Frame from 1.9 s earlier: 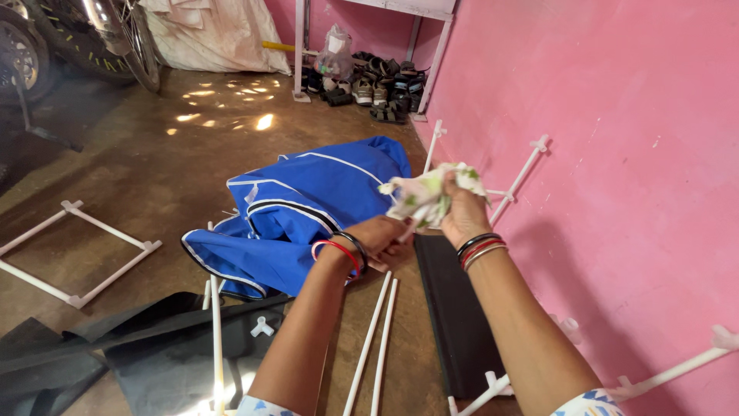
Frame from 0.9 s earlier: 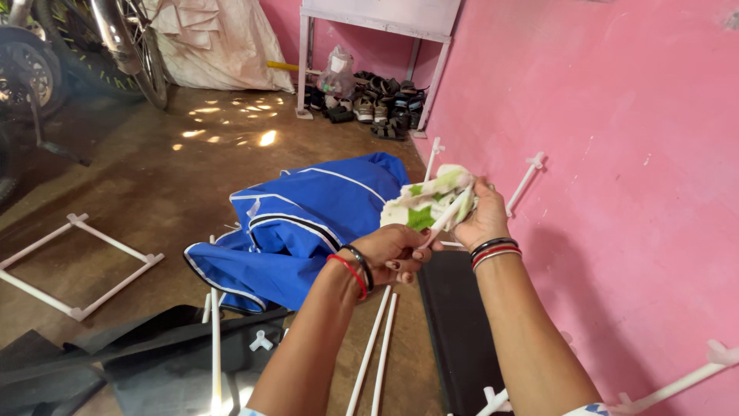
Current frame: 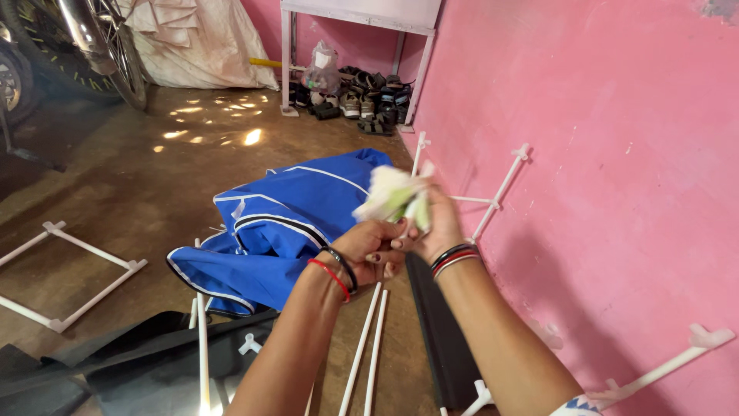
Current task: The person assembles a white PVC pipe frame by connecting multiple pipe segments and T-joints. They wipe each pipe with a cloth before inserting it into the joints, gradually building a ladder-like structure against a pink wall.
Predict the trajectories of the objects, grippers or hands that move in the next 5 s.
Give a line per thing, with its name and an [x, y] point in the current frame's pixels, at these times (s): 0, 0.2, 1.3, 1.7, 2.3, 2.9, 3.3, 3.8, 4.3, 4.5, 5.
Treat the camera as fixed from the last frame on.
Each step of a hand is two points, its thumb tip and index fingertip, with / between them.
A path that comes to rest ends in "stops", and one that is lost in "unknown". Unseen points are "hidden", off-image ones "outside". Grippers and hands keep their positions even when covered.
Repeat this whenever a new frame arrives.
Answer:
white cloth with green stars: [395, 196] [392, 204] [432, 205] [431, 198] [436, 195] [429, 190] [410, 204] [385, 208] [396, 224] [397, 239] [419, 217]
white PVC pipe: [411, 210] [398, 178] [408, 198] [427, 213] [423, 215] [422, 212] [423, 216] [415, 202] [409, 180] [359, 191] [394, 201]
left hand: [405, 225]/[409, 236] [375, 224]/[371, 227] [364, 217]/[365, 234] [409, 224]/[402, 230] [406, 246]/[414, 249] [414, 221]/[425, 238] [403, 229]/[406, 234] [390, 235]/[391, 234] [367, 227]/[364, 230] [357, 185]/[345, 181] [353, 200]/[354, 202]
right hand: [424, 180]/[411, 185] [376, 202]/[375, 204] [444, 167]/[442, 166] [464, 176]/[447, 187] [474, 166]/[455, 169] [450, 168]/[431, 179] [454, 176]/[438, 179] [421, 177]/[409, 182] [389, 200]/[384, 198] [371, 230]/[368, 231] [439, 175]/[425, 186]

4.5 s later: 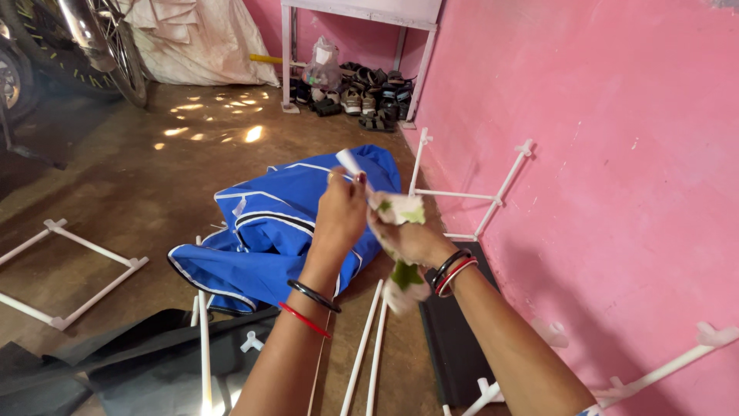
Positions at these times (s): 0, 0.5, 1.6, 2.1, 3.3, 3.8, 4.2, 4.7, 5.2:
white cloth with green stars: [400, 231] [422, 210] [453, 191] [516, 209] [505, 166] [522, 193] [540, 189] [545, 193] [491, 178]
white PVC pipe: [361, 183] [397, 194] [470, 161] [518, 143] [537, 159] [525, 196] [538, 192] [545, 200] [509, 169]
left hand: [360, 176]/[347, 173] [356, 192]/[357, 194] [438, 203]/[436, 203] [496, 203]/[482, 197] [515, 176]/[505, 188] [516, 204]/[507, 201] [510, 195]/[508, 203] [532, 206]/[527, 207] [492, 194]/[494, 198]
right hand: [373, 222]/[371, 223] [443, 166]/[428, 178] [452, 168]/[444, 179] [505, 179]/[496, 198] [526, 158]/[518, 154] [541, 175]/[529, 173] [580, 176]/[564, 175] [594, 177]/[582, 177] [501, 169]/[492, 172]

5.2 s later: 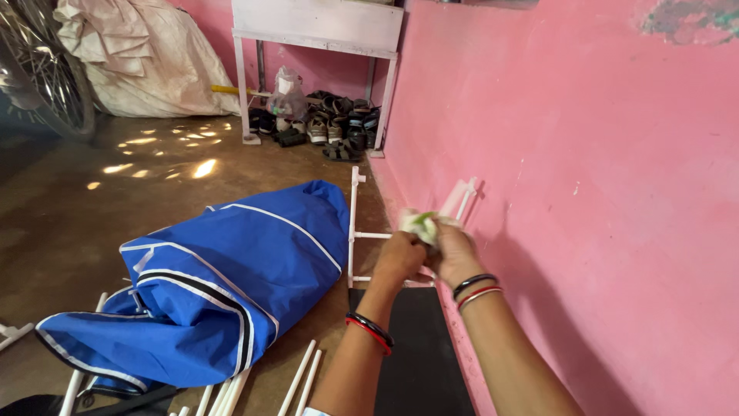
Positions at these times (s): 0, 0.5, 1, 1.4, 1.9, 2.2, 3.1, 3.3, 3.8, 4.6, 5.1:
white cloth with green stars: [421, 226] [467, 218] [438, 225] [406, 235] [409, 228] [419, 234] [458, 230] [411, 233] [408, 225] [458, 228] [436, 224]
white PVC pipe: [439, 216] [450, 239] [435, 234] [433, 208] [439, 208] [445, 223] [426, 240] [443, 226] [442, 207] [456, 225] [434, 247]
left hand: [420, 247]/[422, 251] [422, 248]/[425, 262] [418, 254]/[406, 252] [395, 245]/[402, 254] [402, 239]/[405, 243] [408, 248]/[400, 243] [402, 231]/[404, 253] [411, 231]/[410, 245] [418, 223]/[413, 233] [429, 255]/[428, 252] [414, 263]/[424, 266]
right hand: [431, 216]/[422, 219] [516, 200]/[506, 200] [464, 197]/[458, 197] [425, 212]/[412, 219] [431, 204]/[420, 207] [431, 222]/[424, 227] [493, 212]/[465, 211] [424, 227]/[410, 235] [428, 219]/[415, 223] [461, 209]/[437, 221] [466, 204]/[457, 205]

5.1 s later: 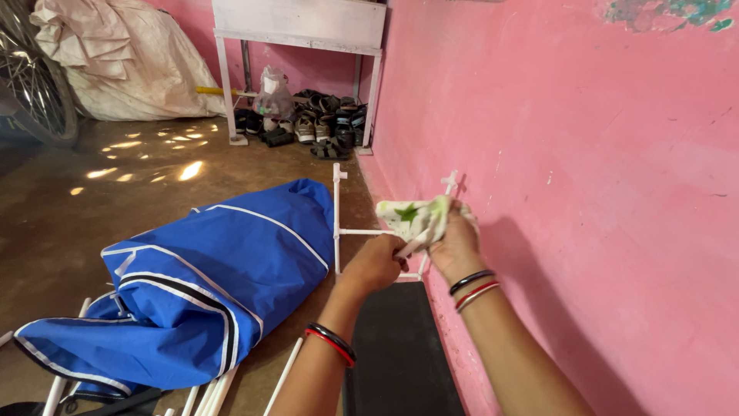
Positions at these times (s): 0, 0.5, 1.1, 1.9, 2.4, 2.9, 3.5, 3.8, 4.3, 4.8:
white cloth with green stars: [418, 220] [406, 212] [393, 268] [393, 266] [406, 235] [404, 281] [367, 290] [380, 285] [373, 295] [446, 285]
white PVC pipe: [416, 243] [434, 201] [399, 195] [411, 225] [414, 207] [362, 228] [353, 223] [354, 218] [352, 221] [340, 210]
left hand: [396, 259]/[406, 261] [405, 242]/[414, 246] [377, 206]/[369, 200] [384, 254]/[388, 255] [387, 248]/[386, 244] [349, 212]/[337, 188] [344, 202]/[351, 192] [348, 201]/[355, 193] [341, 201]/[350, 194] [344, 197]/[344, 186]
right hand: [447, 199]/[439, 200] [433, 189]/[426, 195] [393, 228]/[391, 243] [392, 231]/[387, 238] [399, 221]/[388, 231] [376, 256]/[376, 256] [362, 246]/[353, 254] [358, 239]/[349, 244] [357, 236]/[353, 248] [419, 232]/[435, 275]

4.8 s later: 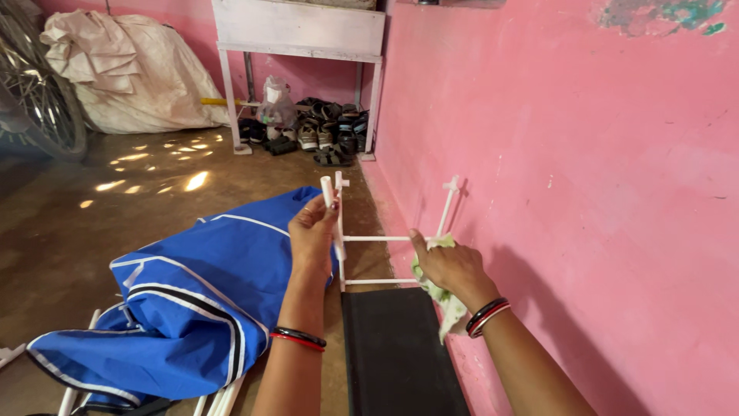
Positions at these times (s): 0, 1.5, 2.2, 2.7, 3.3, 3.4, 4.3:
white cloth with green stars: [441, 289] [457, 211] [456, 208] [449, 205] [449, 204] [447, 206] [447, 227]
white PVC pipe: [334, 217] [461, 151] [459, 145] [466, 140] [466, 136] [463, 138] [456, 145]
left hand: [337, 205]/[337, 194] [403, 202]/[406, 186] [397, 202]/[403, 189] stops
right hand: [412, 237]/[430, 279] [463, 169]/[464, 167] [464, 164]/[463, 162] [466, 165]/[468, 157] [464, 171]/[463, 161] [465, 176]/[462, 165] [450, 177]/[458, 171]

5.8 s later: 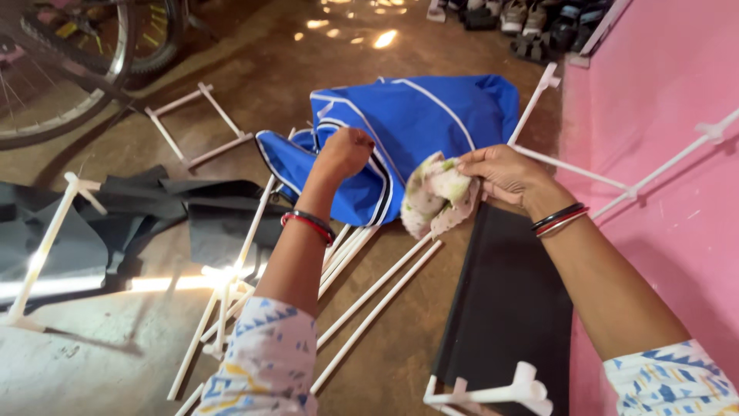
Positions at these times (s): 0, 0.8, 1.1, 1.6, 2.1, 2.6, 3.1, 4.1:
white cloth with green stars: [439, 196] [401, 210] [338, 241] [346, 252] [362, 242] [404, 174] [553, 171] outside
white PVC pipe: hidden hidden hidden [311, 248] [328, 243] [420, 198] [578, 173] [663, 388]
left hand: [369, 147]/[373, 143] [324, 248]/[323, 245] [318, 285]/[313, 277] [314, 270]/[317, 261] [335, 238]/[333, 243] [425, 180]/[427, 197] [521, 208]/[523, 224] [579, 337]/[578, 342]
right hand: [461, 167]/[451, 169] [408, 168]/[402, 164] [359, 219]/[359, 219] [363, 232]/[364, 229] [379, 203]/[377, 211] [449, 141]/[451, 148] [637, 111]/[613, 131] outside

